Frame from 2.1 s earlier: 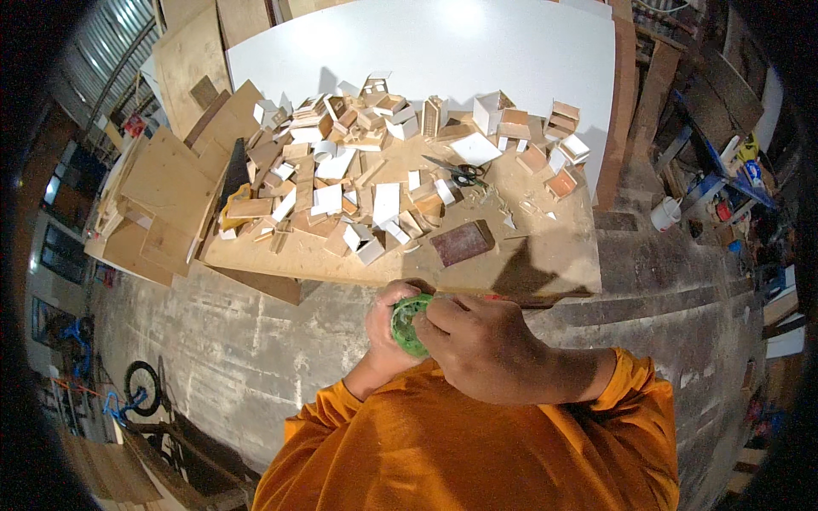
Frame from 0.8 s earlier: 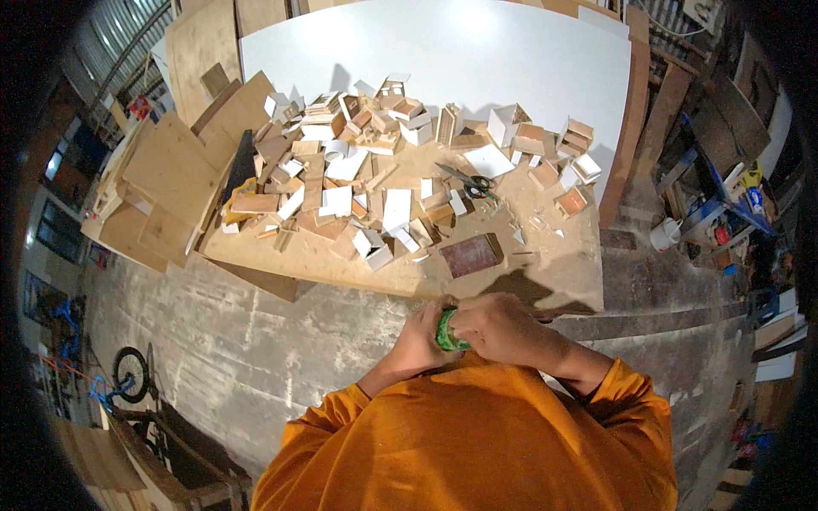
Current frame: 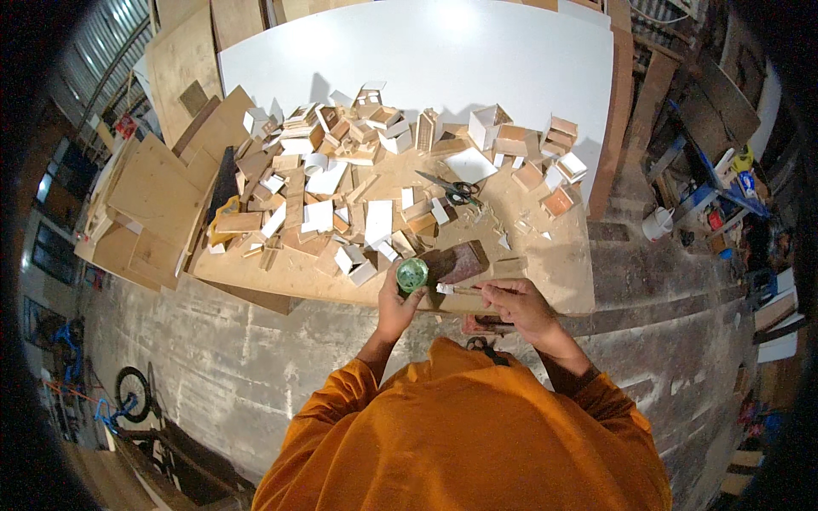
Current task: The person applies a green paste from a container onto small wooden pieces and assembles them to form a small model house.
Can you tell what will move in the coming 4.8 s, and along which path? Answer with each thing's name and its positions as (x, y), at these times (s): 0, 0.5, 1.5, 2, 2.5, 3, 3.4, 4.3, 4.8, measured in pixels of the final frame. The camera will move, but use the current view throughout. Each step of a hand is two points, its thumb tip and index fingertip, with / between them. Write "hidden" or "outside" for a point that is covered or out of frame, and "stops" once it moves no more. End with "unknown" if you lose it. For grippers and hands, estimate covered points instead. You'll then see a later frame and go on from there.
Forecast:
wooden applicator stick: (461, 290) (474, 283) (438, 266) (419, 278) (421, 278) (434, 271) (443, 265) (436, 280) (446, 271)
small white wooden model house: (355, 264) (355, 264) (383, 297) (405, 319) (407, 321) (408, 320) (406, 315) (413, 325) (411, 325)
left hand: (423, 290)/(404, 260) (375, 307)/(342, 280) (375, 302)/(365, 263) (395, 324)/(396, 275) (407, 323)/(402, 275) (404, 323)/(400, 273) (403, 322)/(396, 271) (413, 331)/(406, 279) (411, 330)/(405, 278)
right hand: (485, 288)/(475, 290) (496, 287)/(485, 283) (463, 270)/(453, 261) (450, 275)/(439, 263) (458, 278)/(443, 263) (474, 273)/(457, 260) (480, 267)/(468, 254) (467, 273)/(458, 263) (482, 274)/(474, 260)

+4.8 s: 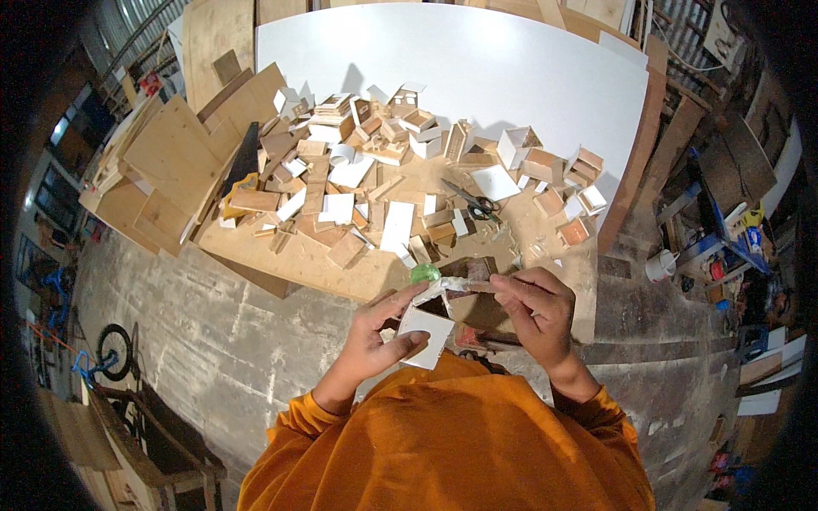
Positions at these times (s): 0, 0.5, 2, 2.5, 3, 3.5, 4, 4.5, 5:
green plastic paste container: (424, 275) (424, 275) (462, 186) (427, 166) stops
wooden applicator stick: (468, 285) (480, 262) (461, 179) (427, 164) hidden hidden hidden hidden hidden
small white wooden model house: (424, 332) (382, 322) (397, 326) (374, 303) (380, 285) (414, 288) (349, 323) (334, 307) (348, 303)
thin white panel piece: hidden hidden hidden hidden hidden hidden hidden (351, 213) (348, 230)
left hand: (423, 338)/(425, 286) (377, 328)/(362, 283) (398, 331)/(362, 306) (374, 308)/(347, 280) (382, 291)/(359, 260) (411, 296)/(388, 263) (348, 328)/(322, 306) (332, 313)/(311, 291) (346, 310)/(323, 288)
right hand: (502, 292)/(497, 278) (501, 271)/(500, 259) (452, 203)/(465, 160) (423, 185)/(430, 143) (524, 194)/(525, 191) (435, 219)/(435, 217) (348, 218)/(351, 198) (351, 221)/(354, 201) (350, 221)/(348, 213)

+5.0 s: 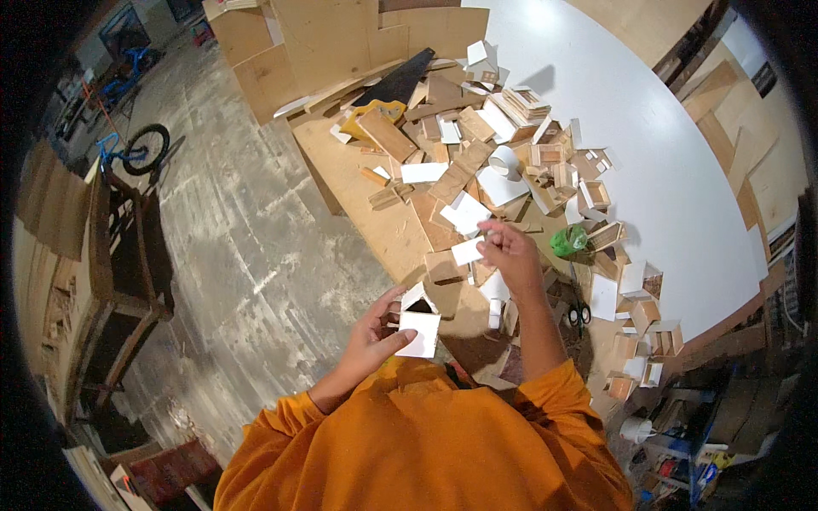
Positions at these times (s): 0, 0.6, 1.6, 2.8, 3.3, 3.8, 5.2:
small white wooden model house: (418, 326) (447, 346) (458, 350) (466, 359) (474, 368) (475, 340) (465, 397)
thin white panel piece: (468, 252) (455, 323) (469, 334) (483, 356) (495, 367) (492, 333) (473, 363)
left hand: (413, 333)/(403, 289) (444, 356)/(431, 304) (455, 363)/(438, 309) (458, 380)/(457, 328) (468, 387)/(473, 336) (468, 355)/(465, 317) (459, 385)/(467, 350)
right hand: (477, 247)/(480, 235) (474, 316)/(476, 312) (486, 331)/(492, 327) (485, 385)/(498, 316) (487, 392)/(494, 342) (491, 361)/(533, 284) (480, 418)/(473, 359)

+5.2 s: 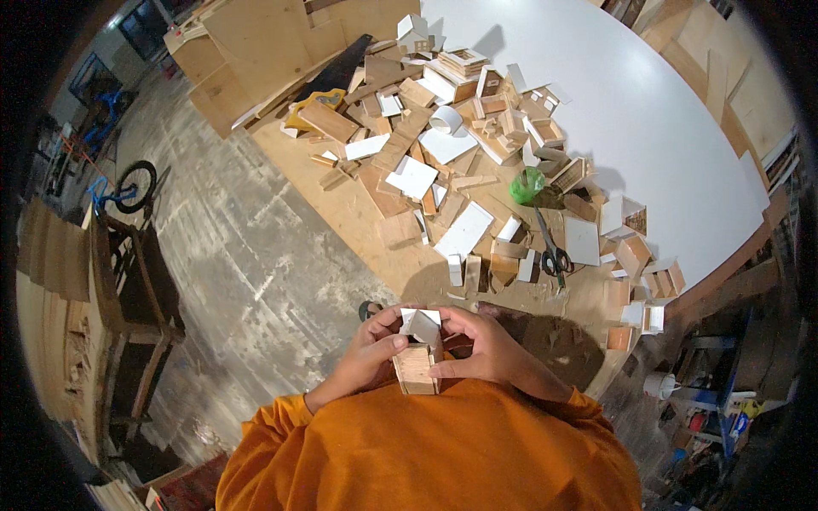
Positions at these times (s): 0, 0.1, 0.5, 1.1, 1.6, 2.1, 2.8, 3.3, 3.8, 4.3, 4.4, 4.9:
small white wooden model house: (418, 355) (418, 356) (420, 355) (418, 356) (416, 359) (419, 358) (424, 358) (443, 362) (443, 368) (448, 379) (446, 380) (457, 385)
thin white panel piece: (422, 318) (423, 319) (423, 319) (422, 318) (420, 322) (419, 322) (426, 321) (447, 325) (448, 333) (453, 344) (452, 345) (464, 348)
black-handled scissors: (551, 248) (551, 248) (549, 247) (549, 245) (548, 243) (504, 315) (494, 323) (486, 329) (512, 317) (511, 321) (514, 338) (504, 385)
left hand: (405, 342)/(420, 307) (407, 347)/(423, 311) (408, 347)/(423, 312) (401, 338)/(421, 315) (394, 347)/(418, 321) (398, 348)/(421, 319) (406, 345)/(425, 317) (427, 351)/(445, 322) (425, 357)/(445, 326) (432, 385)/(452, 338) (432, 389)/(452, 341) (445, 393)/(464, 349)
right hand: (433, 376)/(424, 316) (434, 375)/(433, 319) (538, 272)/(550, 256) (552, 268)/(563, 251) (553, 261)/(558, 250) (516, 306)/(518, 292) (473, 343)/(463, 339) (475, 351)/(467, 340) (528, 333)/(527, 324) (518, 348)/(526, 331) (516, 369)/(518, 346) (511, 417)/(518, 373)

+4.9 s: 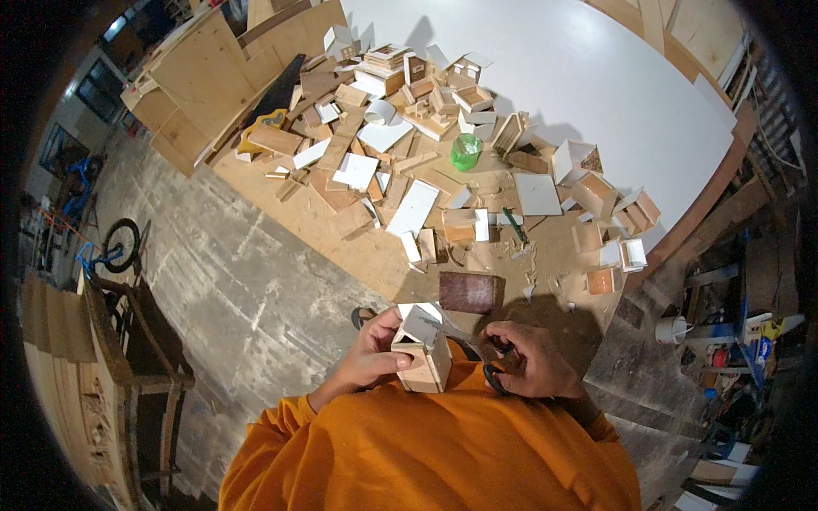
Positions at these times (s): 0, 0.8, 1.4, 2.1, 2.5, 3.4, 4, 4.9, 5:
small white wooden model house: (422, 351) (425, 351) (424, 354) (423, 356) (434, 342) (459, 378) (470, 378) (469, 372) (469, 372)
thin white panel piece: (421, 313) (425, 314) (424, 319) (419, 323) (428, 327) (467, 376) (485, 379) (481, 372) (481, 371)
black-handled scissors: (473, 345) (469, 342) (470, 345) (498, 334) (514, 316) (546, 337) (541, 355) (538, 349) (538, 349)
left hand: (408, 360)/(424, 315) (413, 361)/(429, 314) (412, 365)/(425, 317) (411, 368)/(427, 319) (433, 380)/(440, 312) (449, 405)/(468, 332) (457, 403)/(475, 340) stops
right hand: (490, 378)/(487, 330) (496, 372)/(483, 332) (493, 369)/(481, 338) (496, 356)/(497, 322) (504, 344)/(507, 304) (579, 374)/(557, 321) (581, 385)/(559, 340) (579, 371)/(555, 335) (580, 370)/(555, 335)

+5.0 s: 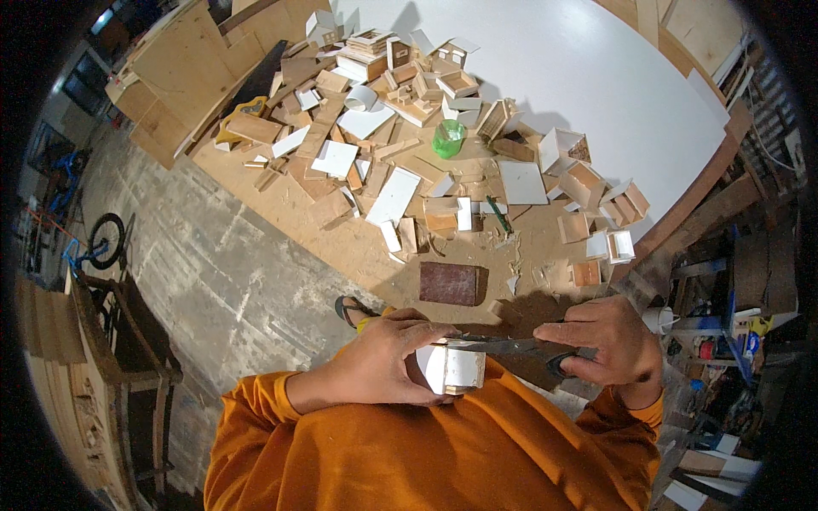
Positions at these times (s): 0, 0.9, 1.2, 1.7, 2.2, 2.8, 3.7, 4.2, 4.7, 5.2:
small white wooden model house: (450, 368) (446, 371) (445, 363) (397, 305) (374, 297) (404, 313) (444, 275) (447, 275) (422, 250) (350, 234)
black-handled scissors: (521, 346) (516, 345) (526, 323) (519, 259) stops
left hand: (440, 395)/(452, 330) (439, 399)/(450, 336) (440, 393)/(448, 333) (361, 306)/(407, 274) (312, 258)/(431, 284) (393, 267)/(470, 289) (433, 300)/(430, 248) (438, 276)/(442, 249) (413, 254)/(408, 228) (351, 254)/(334, 220)
right hand: (565, 367)/(540, 331) (564, 355)/(540, 330) (558, 339)/(540, 303) (530, 288)/(536, 278) (449, 304)/(451, 231) (420, 325)/(398, 260) (443, 296)/(458, 241) (458, 266)/(469, 224) (439, 286)/(454, 212) (426, 263)/(430, 220)

